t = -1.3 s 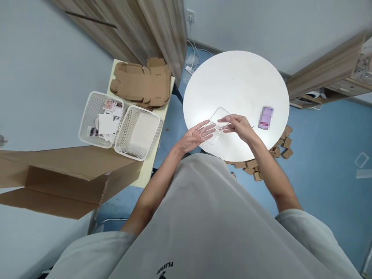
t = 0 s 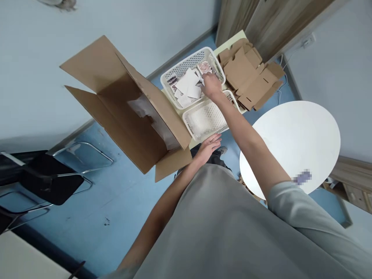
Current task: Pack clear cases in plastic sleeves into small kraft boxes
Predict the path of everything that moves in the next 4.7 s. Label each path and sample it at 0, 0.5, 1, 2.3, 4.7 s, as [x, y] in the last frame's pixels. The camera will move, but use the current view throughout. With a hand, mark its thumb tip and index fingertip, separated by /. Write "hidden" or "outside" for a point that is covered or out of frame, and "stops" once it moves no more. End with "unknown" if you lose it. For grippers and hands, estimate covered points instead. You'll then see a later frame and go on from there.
clear hinged plastic case: hidden hidden hidden [250, 146] [262, 145]
small card of pink press-on nails: hidden [202, 70] [224, 86] [248, 150] hidden
left hand: [219, 142]/[220, 134] [209, 141]/[211, 135] [219, 134]/[219, 127] [250, 148]/[245, 143] [242, 163]/[246, 157]
right hand: [203, 86]/[203, 79] [204, 70]/[206, 71] [229, 90]/[225, 96] [251, 150]/[256, 145] [160, 70]/[165, 66]

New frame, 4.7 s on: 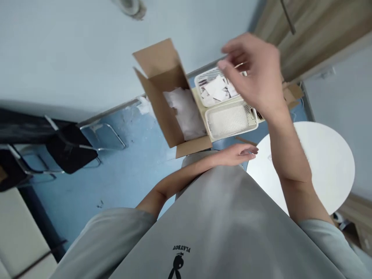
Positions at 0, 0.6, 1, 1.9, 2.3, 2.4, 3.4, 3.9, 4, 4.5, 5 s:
clear hinged plastic case: [270, 159] [270, 159] [270, 159] [270, 159] [270, 159] [270, 159] [268, 173] [261, 173] [263, 174] hidden hidden
small card of pink press-on nails: hidden hidden [273, 157] [273, 157] [273, 157] [273, 157] [269, 173] [262, 174] [264, 174] hidden hidden
translucent white plastic sleeve: [185, 112] hidden hidden [316, 179] [285, 176] [283, 173] [271, 168] [275, 169] [281, 168] [278, 161] [279, 164]
left hand: [256, 157]/[260, 154] [189, 142]/[194, 139] [186, 141]/[187, 130] [309, 185]/[302, 182] [279, 178]/[272, 178] [273, 173]/[268, 174] [265, 173]/[272, 168] [257, 174]/[264, 172] [265, 175]/[265, 170] [260, 167]/[259, 168] [265, 173]/[258, 173]

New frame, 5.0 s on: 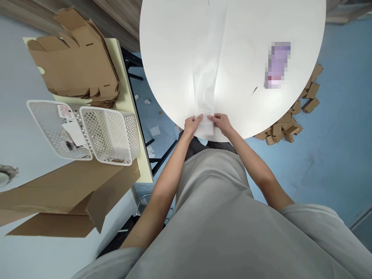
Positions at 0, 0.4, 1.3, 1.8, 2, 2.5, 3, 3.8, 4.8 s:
translucent white plastic sleeve: [207, 81] [204, 85] [193, 81] [195, 85] [195, 86] [194, 85] [194, 83] [192, 76] [192, 76]
left hand: [203, 114]/[199, 122] [202, 119]/[198, 125] [196, 116]/[198, 114] [205, 120]/[205, 107] [201, 112]/[200, 113] [201, 116]/[204, 102] [194, 96]/[192, 93] [194, 82]/[191, 81] [143, 127]/[145, 121]
right hand: [206, 113]/[210, 118] [210, 135]/[203, 119] [203, 107]/[207, 100] [207, 118]/[203, 108] [205, 110]/[205, 105] [206, 113]/[200, 103] [199, 93]/[197, 83] [194, 77]/[200, 57] [109, 77]/[118, 74]

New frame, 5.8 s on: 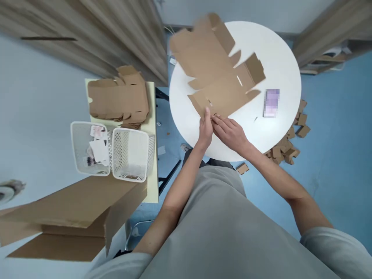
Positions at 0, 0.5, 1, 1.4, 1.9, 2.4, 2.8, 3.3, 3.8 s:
small folding kraft box: [216, 71] [243, 122] [243, 122] [232, 114] [230, 121] [231, 120] [230, 120] [229, 123] [234, 127]
left hand: [211, 108]/[219, 107] [214, 121]/[214, 118] [225, 131]/[220, 127] [210, 126]/[210, 129] [208, 132]/[209, 133] [212, 128]/[210, 130] [217, 130]/[214, 128] [212, 129]/[215, 130] [220, 132]/[221, 132]
right hand: [212, 130]/[207, 127] [238, 131]/[238, 125] [247, 123]/[258, 116] [230, 126]/[238, 109] [227, 142]/[233, 122] [230, 142]/[234, 125] [231, 139]/[231, 126] [244, 139]/[244, 137] [240, 138]/[242, 139]

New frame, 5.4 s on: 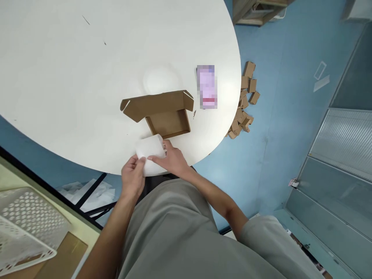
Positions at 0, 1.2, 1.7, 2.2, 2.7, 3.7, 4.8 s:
translucent white plastic sleeve: [151, 153] [170, 126] hidden hidden hidden hidden hidden
small folding kraft box: [163, 113] [169, 116] [173, 129] [152, 147] [131, 161] [139, 158] [275, 162]
right hand: [148, 156]/[156, 144] [186, 114]/[189, 97] [182, 143]/[183, 127] [164, 160]/[172, 140] [138, 162]/[151, 159] [156, 159]/[159, 161] [255, 182]/[240, 180]

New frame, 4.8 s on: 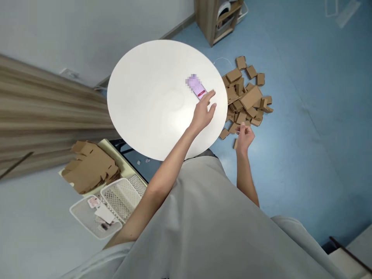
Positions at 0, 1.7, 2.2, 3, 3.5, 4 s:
clear hinged plastic case: hidden [126, 203] [126, 174] [154, 147] hidden hidden
small card of dark press-on nails: hidden hidden hidden hidden [96, 208] [83, 216]
left hand: [215, 103]/[216, 93] [118, 207]/[121, 198] [129, 180]/[128, 165] [140, 182]/[139, 174] [127, 215]/[124, 205] [118, 220]/[119, 209]
right hand: [244, 121]/[238, 129] [126, 203]/[130, 197] [115, 181]/[124, 170] [152, 142]/[153, 139] [102, 210]/[98, 208] [80, 216]/[87, 211]

